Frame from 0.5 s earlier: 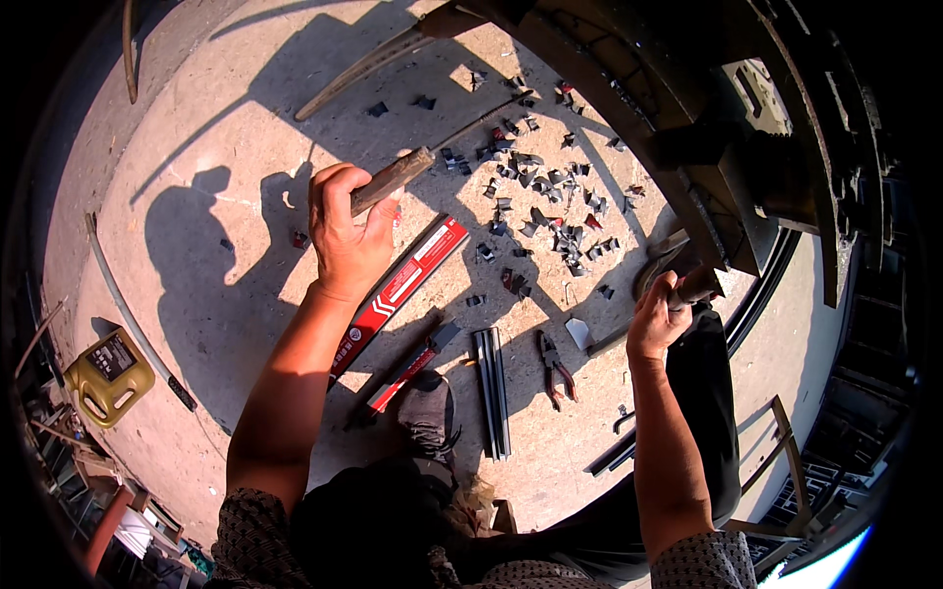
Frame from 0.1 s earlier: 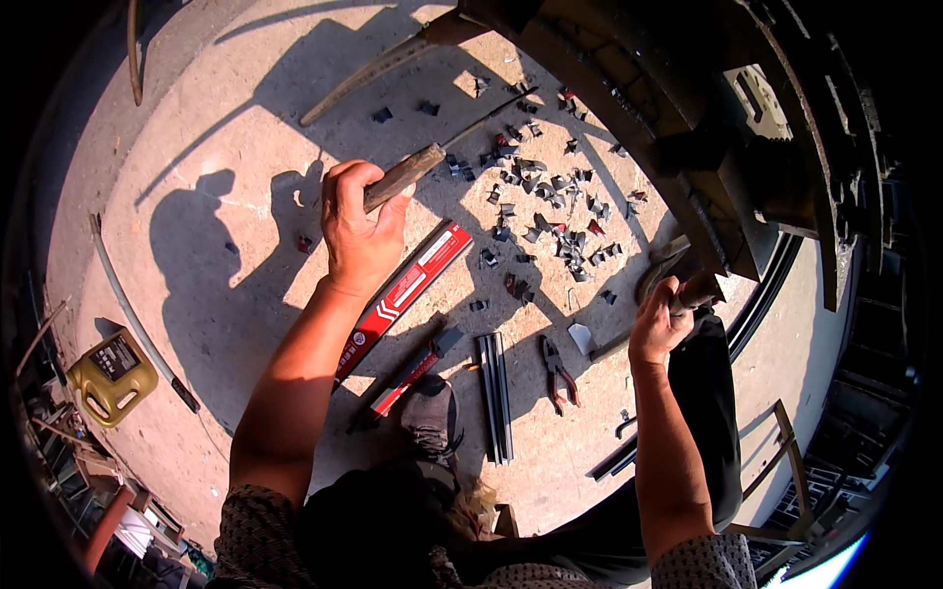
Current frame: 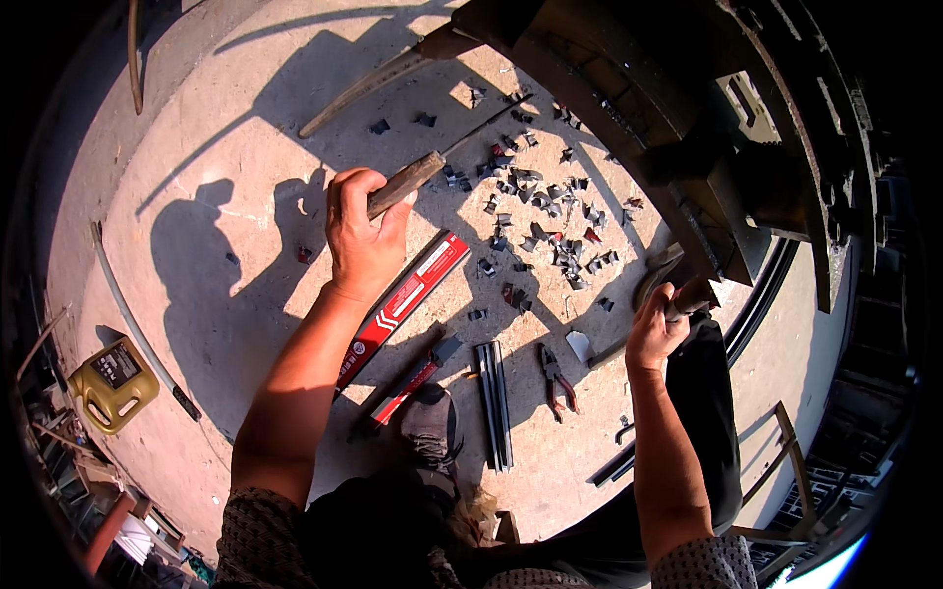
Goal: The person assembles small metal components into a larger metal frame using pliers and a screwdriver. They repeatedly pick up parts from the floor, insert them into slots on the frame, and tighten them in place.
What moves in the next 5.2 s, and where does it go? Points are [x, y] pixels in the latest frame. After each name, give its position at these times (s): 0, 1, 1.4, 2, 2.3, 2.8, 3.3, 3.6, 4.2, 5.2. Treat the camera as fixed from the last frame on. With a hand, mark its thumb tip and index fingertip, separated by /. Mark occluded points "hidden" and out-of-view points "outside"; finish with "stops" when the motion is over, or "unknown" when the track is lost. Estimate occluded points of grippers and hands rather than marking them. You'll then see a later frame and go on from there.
wooden-handled screwdriver: [435, 161] [500, 122] [490, 135] [479, 141] [483, 148] [478, 144] [489, 138] [504, 144] [502, 129] [506, 154]
left hand: [409, 195]/[383, 180] [469, 169]/[446, 144] [480, 171]/[472, 142] [480, 162]/[474, 145] [494, 165]/[483, 158] [497, 151]/[472, 164] [516, 140]/[484, 157] [531, 150]/[504, 168] [528, 128]/[519, 130] [537, 155]/[521, 186]
right hand: [660, 283]/[652, 307] [670, 278]/[656, 298] [665, 284]/[655, 298] [652, 290]/[647, 294] [651, 292]/[646, 298] [648, 292]/[645, 296] [648, 294]/[647, 298] [647, 295]/[646, 296] stops

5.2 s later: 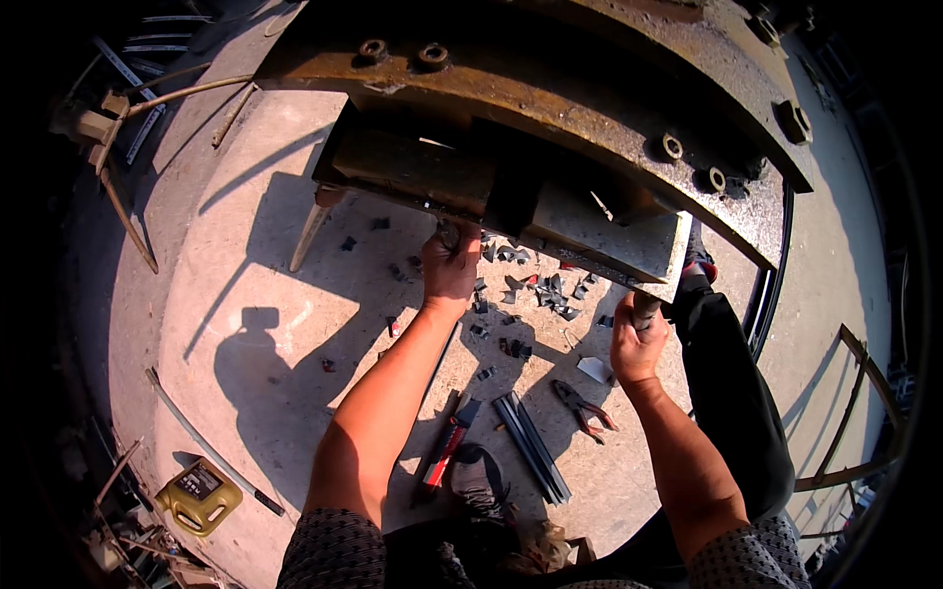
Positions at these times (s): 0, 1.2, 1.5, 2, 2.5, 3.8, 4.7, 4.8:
left hand: [473, 221]/[471, 253] [446, 198]/[431, 171] [448, 196]/[431, 174] [454, 195]/[441, 175] [453, 197]/[445, 174] [456, 194]/[450, 169] [474, 196]/[461, 172] [482, 196]/[466, 170]

